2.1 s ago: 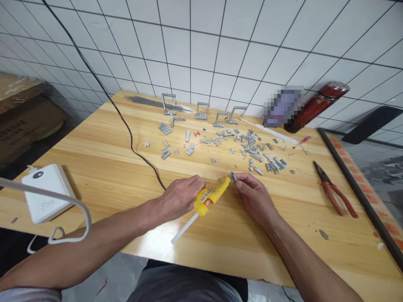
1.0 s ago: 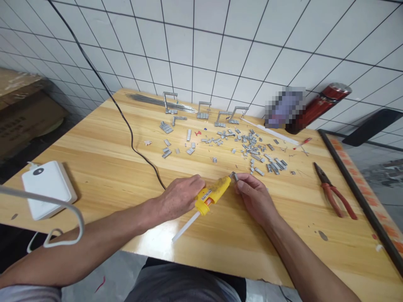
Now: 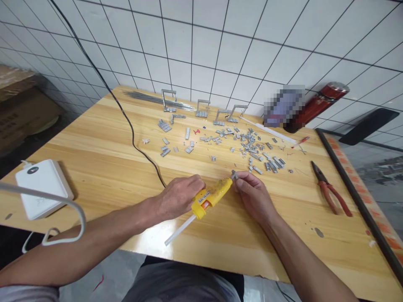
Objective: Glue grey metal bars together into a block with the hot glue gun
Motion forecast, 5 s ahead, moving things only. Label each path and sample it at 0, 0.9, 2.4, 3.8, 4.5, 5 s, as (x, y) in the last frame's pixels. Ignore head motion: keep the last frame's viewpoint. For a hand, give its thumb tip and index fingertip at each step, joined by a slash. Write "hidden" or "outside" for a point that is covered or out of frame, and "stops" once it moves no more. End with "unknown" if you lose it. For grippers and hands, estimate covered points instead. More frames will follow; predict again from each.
yellow hot glue gun: (211, 197) (212, 195) (132, 126) (143, 134) stops
long grey metal bar: (234, 176) (234, 176) (235, 177) (237, 179) (233, 185) (230, 185)
short grey metal bar: hidden hidden (210, 199) (217, 191) (220, 186) (216, 188)
left hand: (202, 192)/(201, 195) (202, 191)/(200, 195) (134, 138)/(127, 127) (221, 191)/(217, 190) (225, 189)/(224, 184) (222, 191)/(222, 186)
right hand: (236, 179)/(234, 177) (235, 180)/(234, 178) (236, 183)/(234, 180) (238, 182)/(233, 177) (232, 188)/(230, 186) (230, 187)/(227, 185)

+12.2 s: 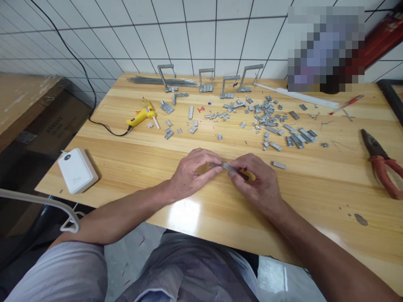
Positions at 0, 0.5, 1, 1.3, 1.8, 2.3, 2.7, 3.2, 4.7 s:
long grey metal bar: (232, 169) (231, 170) (231, 169) (229, 168) (224, 176) (231, 181) (231, 181) (229, 181) (228, 179)
short grey metal bar: (217, 165) (217, 165) (217, 165) (221, 166) (214, 178) stops
left hand: (223, 169)/(223, 166) (223, 169)/(223, 166) (224, 169)/(222, 167) (220, 166)/(218, 162) (214, 157)/(211, 162) (216, 159)/(214, 163) (217, 166)/(214, 168) (210, 185)/(220, 171) (211, 188)/(224, 174)
right hand: (233, 170)/(227, 170) (233, 170)/(227, 170) (232, 170)/(226, 170) (231, 169)/(226, 169) (229, 176)/(224, 176) (244, 155)/(240, 161) (243, 156)/(244, 167) (236, 172)/(234, 173) (231, 184)/(226, 178)

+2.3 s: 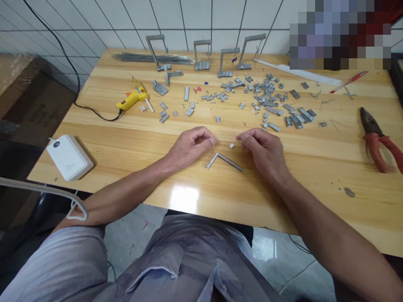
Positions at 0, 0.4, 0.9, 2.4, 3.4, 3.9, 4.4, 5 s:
long grey metal bar: (230, 162) (230, 162) (228, 162) (227, 160) (226, 160) (226, 160) (225, 159) (228, 153)
left hand: (214, 141)/(212, 145) (216, 147)/(213, 149) (208, 167)/(219, 152) (210, 170)/(223, 155) (212, 171)/(221, 155) (213, 174)/(222, 153) (214, 173)/(222, 152) (216, 169)/(221, 149)
right hand: (243, 135)/(238, 142) (242, 136)/(243, 147) (235, 153)/(232, 154) (230, 165)/(225, 159) (226, 162)/(225, 158) (226, 162)/(225, 158) (224, 160)/(225, 158) (230, 154)/(230, 155)

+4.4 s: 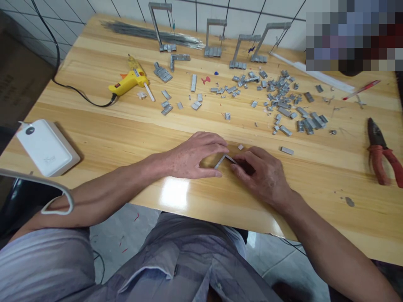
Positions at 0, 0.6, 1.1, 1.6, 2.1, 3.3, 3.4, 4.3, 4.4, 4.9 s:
long grey metal bar: (233, 162) (238, 156) (247, 160) (243, 162) (246, 159) (246, 159) (246, 159) (245, 158) (244, 158) (242, 160)
short grey metal bar: (220, 162) (227, 158) (230, 160) (227, 158) (232, 155) (233, 153) (234, 153) (235, 153) (234, 153) (229, 154)
left hand: (222, 176)/(231, 155) (226, 173)/(231, 151) (228, 170)/(225, 165) (222, 159)/(230, 154) (226, 167)/(240, 149) (226, 167)/(242, 146) (227, 167)/(241, 146) (228, 167)/(238, 151) (229, 166)/(236, 149) (231, 160)/(235, 151)
right hand: (233, 163)/(233, 161) (241, 158)/(240, 158) (243, 161)/(241, 156) (241, 164)/(237, 158) (243, 160)/(240, 155) (241, 160)/(241, 155) (242, 160)/(242, 156) (242, 160)/(240, 158) (241, 160)/(239, 157) (240, 161)/(239, 160)

